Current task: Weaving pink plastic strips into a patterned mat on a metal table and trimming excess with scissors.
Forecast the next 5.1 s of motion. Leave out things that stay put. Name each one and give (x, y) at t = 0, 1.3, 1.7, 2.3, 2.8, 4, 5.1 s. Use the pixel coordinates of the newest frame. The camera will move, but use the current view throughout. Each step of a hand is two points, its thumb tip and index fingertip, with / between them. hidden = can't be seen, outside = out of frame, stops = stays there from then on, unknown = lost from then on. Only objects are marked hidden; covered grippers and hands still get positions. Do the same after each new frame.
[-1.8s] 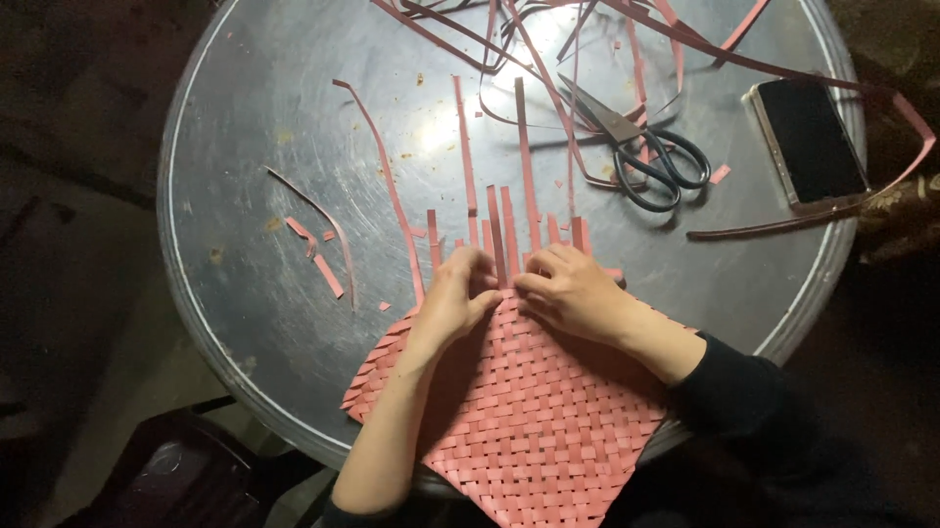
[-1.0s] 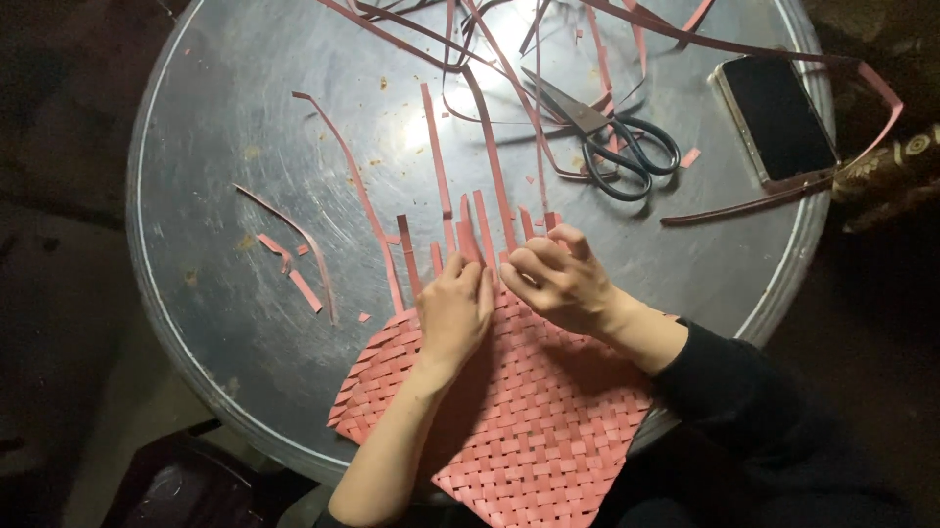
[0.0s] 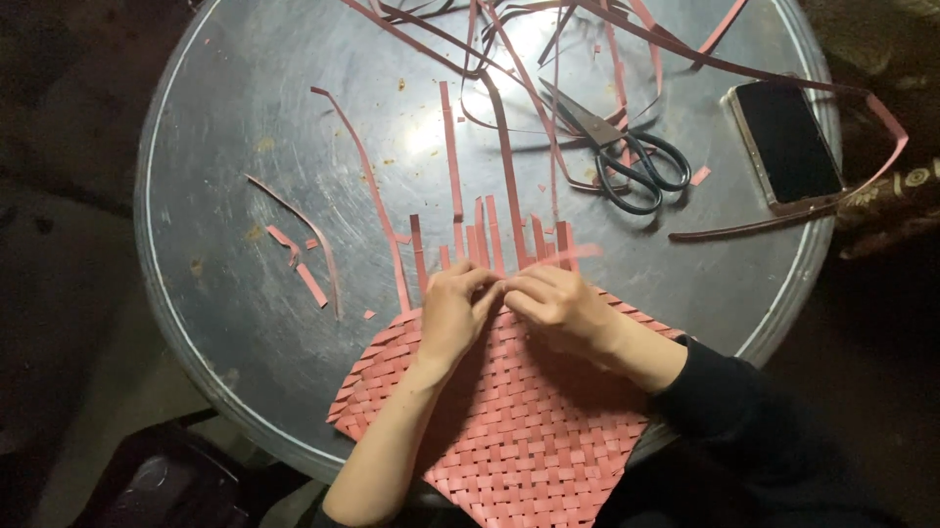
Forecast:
pink woven mat: (502, 396) (512, 398) (514, 402) (513, 401) (514, 399) (547, 395) (550, 398)
left hand: (506, 285)/(503, 286) (533, 322)/(513, 287) (534, 322)/(521, 298) (539, 320)/(515, 290) (527, 273)/(512, 282) (552, 295)/(546, 283) (554, 282)/(551, 279)
right hand: (515, 299)/(507, 301) (532, 313)/(547, 281) (532, 311)/(547, 283) (535, 313)/(542, 281) (536, 312)/(546, 289) (576, 244)/(562, 258) (584, 239)/(583, 299)

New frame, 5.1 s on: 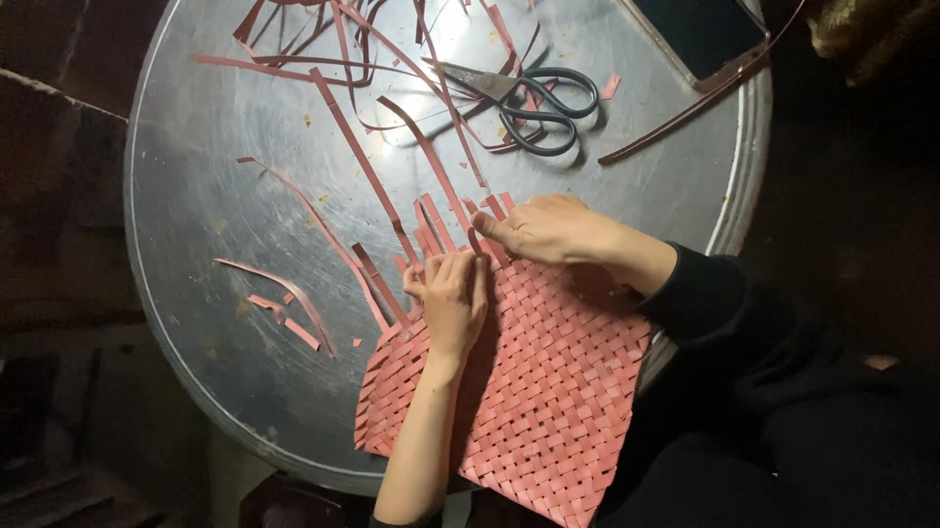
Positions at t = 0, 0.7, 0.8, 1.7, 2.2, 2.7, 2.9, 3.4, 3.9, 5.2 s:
left hand: (486, 261)/(484, 258) (488, 265)/(485, 262) (480, 261)/(481, 269) (485, 266)/(482, 262) (507, 275)/(484, 267) (518, 280)/(482, 273) (510, 273)/(483, 274) (515, 276)/(487, 267) (506, 262)/(489, 279) (508, 248)/(510, 246)
right hand: (478, 217)/(521, 266) (482, 177)/(476, 251) (481, 191)/(471, 241) (507, 259)/(492, 263) (521, 263)/(496, 245) (519, 271)/(518, 252) (518, 270)/(522, 254) (525, 263)/(510, 246) (521, 253)/(523, 240) (513, 247)/(514, 232)

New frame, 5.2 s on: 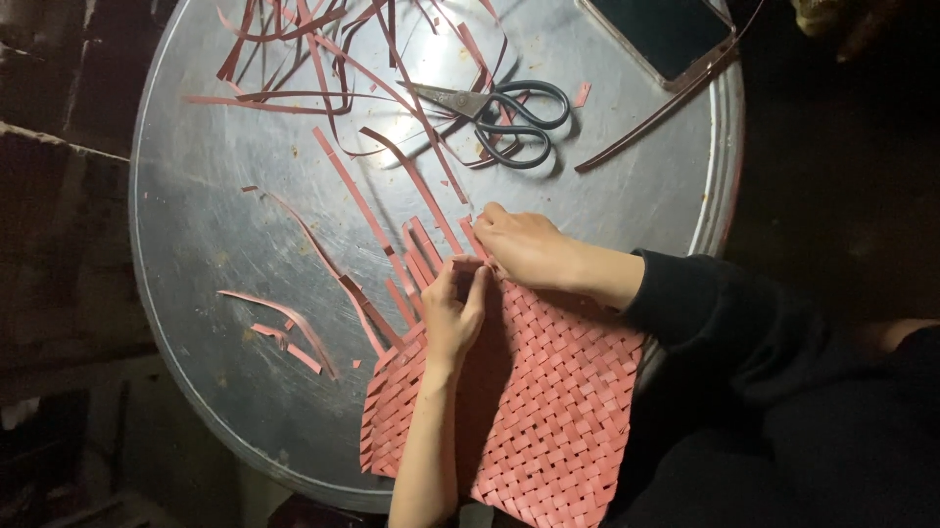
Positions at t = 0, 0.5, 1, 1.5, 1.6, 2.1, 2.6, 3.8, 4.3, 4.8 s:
pink woven mat: (510, 393) (508, 391) (507, 391) (508, 387) (508, 389) (512, 393) (516, 394) (484, 397) (473, 403) (468, 410)
left hand: (484, 266)/(485, 265) (493, 280)/(493, 274) (489, 276)/(490, 271) (496, 265)/(484, 259) (496, 267)/(491, 263) (385, 338)/(384, 312) (388, 367)/(387, 349) unknown
right hand: (494, 262)/(495, 248) (511, 275)/(500, 281) (504, 254)/(507, 247) (520, 268)/(514, 258) (521, 265)/(514, 259) (521, 273)/(519, 263) (518, 278)/(517, 262) (506, 279)/(495, 247) (498, 287)/(494, 258) (499, 285)/(502, 271)

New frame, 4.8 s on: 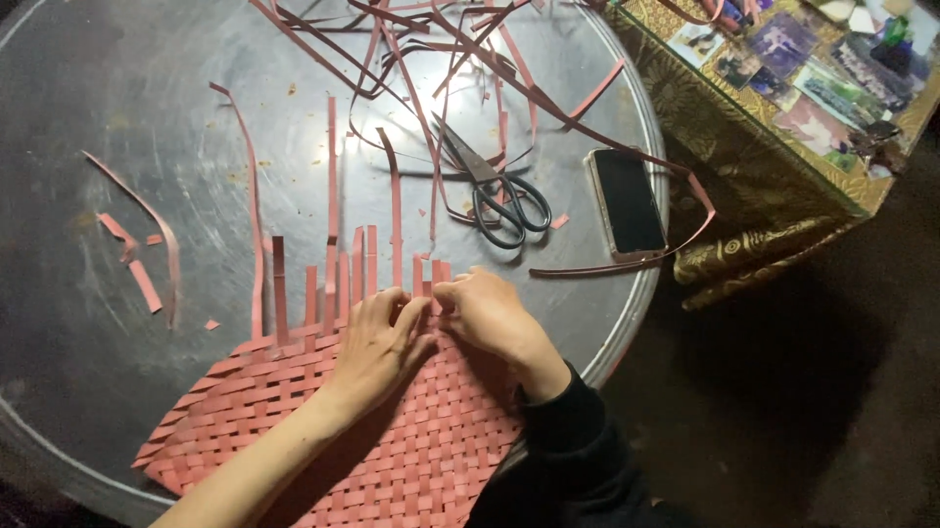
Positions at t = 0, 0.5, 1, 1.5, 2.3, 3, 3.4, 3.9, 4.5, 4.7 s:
black-handled metal scissors: (492, 185) (492, 185) (492, 185) (492, 185) (492, 185) (492, 185) (486, 184) (564, 258) (558, 369) (540, 360)
pink woven mat: (345, 436) (340, 432) (339, 435) (333, 442) (322, 438) (315, 444) (312, 441) (307, 442) (320, 433) (317, 430)
left hand: (435, 342)/(424, 305) (433, 335)/(433, 310) (431, 335)/(431, 313) (423, 333)/(427, 319) (417, 336)/(425, 322) (417, 339)/(420, 327) (415, 353)/(420, 330) (413, 350)/(416, 335) (406, 341)/(417, 336) (403, 339)/(417, 336)
right hand: (438, 326)/(448, 316) (447, 337)/(448, 310) (484, 474)/(498, 475) unknown

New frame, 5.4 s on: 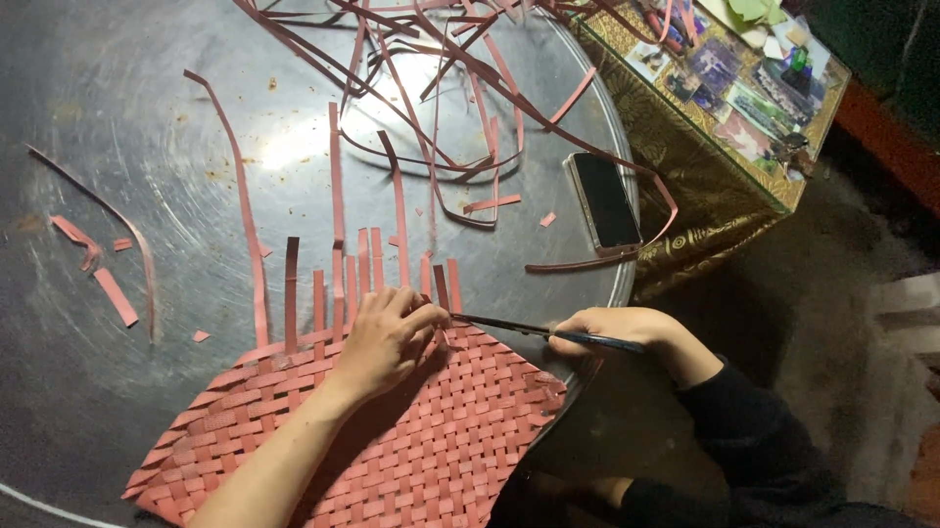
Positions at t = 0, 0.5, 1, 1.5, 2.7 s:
black-handled metal scissors: (551, 333) (554, 331) (554, 330) (572, 279) (523, 250)
left hand: (425, 337)/(444, 327) (427, 338)/(445, 325) (427, 334)/(449, 321) (431, 332)/(452, 310) (453, 359)/(441, 310)
right hand: (546, 344)/(572, 359) (553, 343)/(579, 353) (564, 345)/(579, 348) (576, 307)/(590, 299) (462, 330)/(460, 320)

